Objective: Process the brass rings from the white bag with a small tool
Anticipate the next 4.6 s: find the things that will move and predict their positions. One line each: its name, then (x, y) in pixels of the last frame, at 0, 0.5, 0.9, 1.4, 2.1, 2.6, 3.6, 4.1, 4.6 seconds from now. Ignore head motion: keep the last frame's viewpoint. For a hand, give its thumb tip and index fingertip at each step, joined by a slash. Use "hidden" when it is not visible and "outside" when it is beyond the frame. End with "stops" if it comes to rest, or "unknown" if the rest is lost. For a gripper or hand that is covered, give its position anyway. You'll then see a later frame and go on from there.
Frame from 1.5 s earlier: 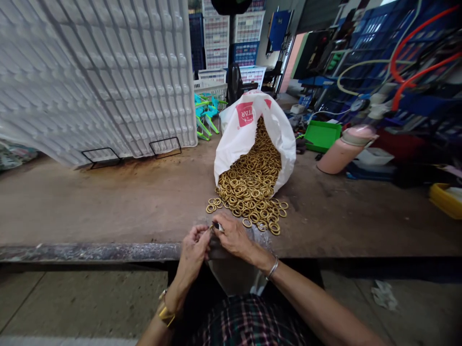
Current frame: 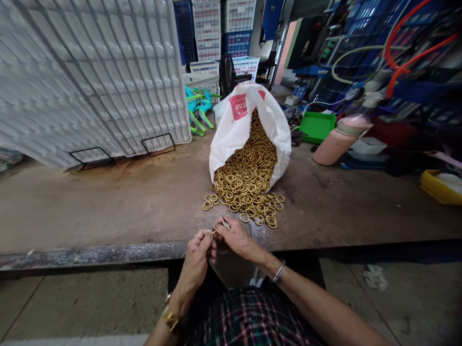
small metal snips: (225, 224) (217, 236) (215, 235) (210, 210) (213, 208) (225, 218) (229, 212) stops
brass ring: (214, 232) (211, 231) (211, 231) (206, 239) hidden hidden hidden hidden hidden
brass ring: (206, 206) (206, 206) (206, 206) (206, 206) (209, 211) (215, 220) (219, 220) (215, 220) (216, 222)
left hand: (212, 233)/(214, 239) (209, 232)/(211, 239) (209, 232)/(212, 239) (205, 234)/(207, 241) (200, 227)/(200, 232) (216, 220)/(215, 224) (218, 223)/(218, 222) (213, 222)/(214, 223) (216, 226)/(217, 225)
right hand: (216, 225)/(216, 232) (222, 238)/(216, 236) (219, 237)/(215, 235) (213, 213)/(210, 203) (217, 211)/(211, 205) (219, 217)/(216, 216) (223, 214)/(222, 221) (223, 220)/(223, 229) (223, 219)/(221, 223)

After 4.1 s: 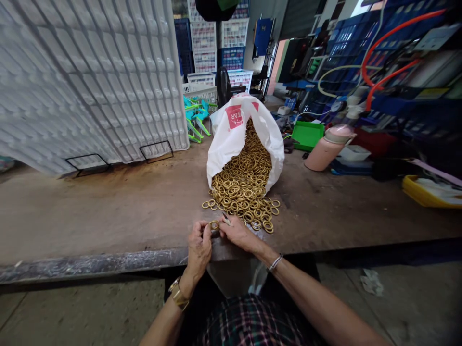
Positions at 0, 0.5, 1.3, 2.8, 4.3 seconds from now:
small metal snips: (226, 220) (226, 220) (226, 222) (218, 234) (225, 233)
left hand: (212, 227)/(212, 228) (214, 232)/(215, 230) (215, 227)/(216, 233) (215, 230)/(214, 238) (209, 232)/(207, 236)

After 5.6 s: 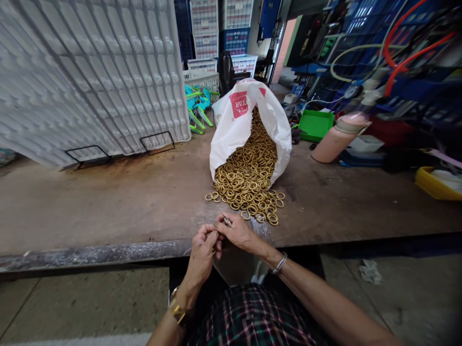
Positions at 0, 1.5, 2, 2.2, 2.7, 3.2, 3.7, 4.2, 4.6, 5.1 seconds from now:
small metal snips: (227, 221) (210, 205) (226, 223) (228, 221) (233, 215) (233, 218) (234, 219) (233, 219) (230, 228) (223, 231)
brass ring: (215, 195) hidden (222, 222) (222, 223) (222, 226) stops
bunch of brass rings: (214, 249) (202, 246) hidden hidden hidden hidden hidden hidden (214, 246) hidden
left hand: (218, 229)/(218, 233) (203, 228)/(205, 231) unknown
right hand: (217, 225)/(218, 227) (217, 205)/(213, 202) (223, 225)/(218, 221) unknown

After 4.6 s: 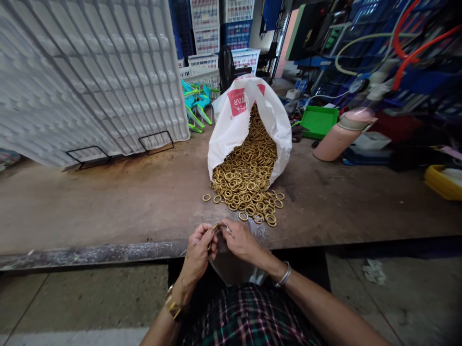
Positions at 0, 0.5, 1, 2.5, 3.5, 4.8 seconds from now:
small metal snips: (227, 229) (220, 232) (219, 232) (211, 201) (227, 225) (216, 217)
brass ring: (217, 199) (217, 199) (217, 199) hidden (216, 229) (231, 274)
bunch of brass rings: (209, 247) hidden hidden (199, 242) hidden hidden
left hand: (214, 229)/(213, 234) (213, 229)/(213, 235) (214, 229)/(214, 236) (201, 226)/(201, 227) (214, 229)/(214, 236) (232, 273)/(227, 278)
right hand: (224, 230)/(218, 232) (225, 235)/(217, 232) (223, 235)/(218, 233) (218, 202)/(216, 199) (217, 225)/(219, 229) (224, 219)/(220, 215)

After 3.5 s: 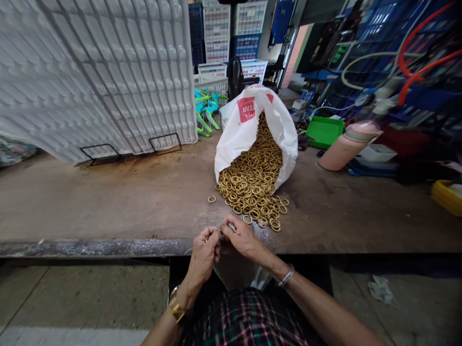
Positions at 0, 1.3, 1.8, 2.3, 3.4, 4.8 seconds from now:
small metal snips: (232, 227) (221, 218) (208, 200) (211, 211) (242, 234) (233, 248)
brass ring: (220, 231) (235, 277) hidden hidden hidden hidden
brass ring: (212, 199) (212, 199) (213, 193) hidden (231, 244) (231, 243)
left hand: (220, 230)/(219, 236) (236, 274)/(231, 279) unknown
right hand: (222, 226)/(224, 230) (228, 221)/(224, 217) (214, 203)/(213, 198) (218, 215)/(215, 208) (232, 236)/(235, 245) (238, 250)/(232, 247)

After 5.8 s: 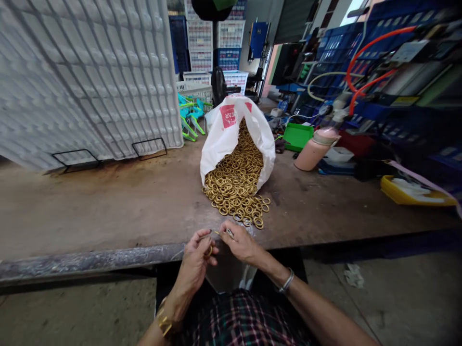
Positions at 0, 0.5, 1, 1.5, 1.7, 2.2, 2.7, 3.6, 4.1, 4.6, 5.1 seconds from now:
small metal snips: (230, 233) (224, 229) (225, 228) (226, 234) (217, 240) (219, 228) (225, 207) (229, 218) (227, 222) (226, 226) (225, 229)
brass ring: (217, 233) (214, 238) (216, 237) (214, 236) (212, 237) (210, 240) hidden hidden hidden hidden hidden
brass ring: hidden hidden hidden hidden hidden hidden hidden (218, 227) (217, 232) (216, 234) (213, 237)
bunch of brass rings: (208, 252) (208, 253) (208, 255) (207, 257) (207, 258) (206, 261) (200, 257) hidden hidden hidden (206, 259)
left hand: (212, 237)/(210, 232) (214, 236)/(215, 244) (215, 237)/(218, 245) (211, 238)/(212, 245) (211, 238)/(212, 246) (209, 242)/(209, 248) (205, 241)/(206, 239) (219, 237)/(217, 227) (219, 234)/(220, 237) (216, 235)/(216, 241) (212, 237)/(211, 246)
right hand: (221, 232)/(221, 237) (214, 230)/(217, 238) (217, 232)/(218, 238) (218, 232)/(216, 239) (220, 243)/(215, 244) (226, 233)/(220, 229) (230, 210)/(228, 203) (222, 226)/(218, 225) unknown

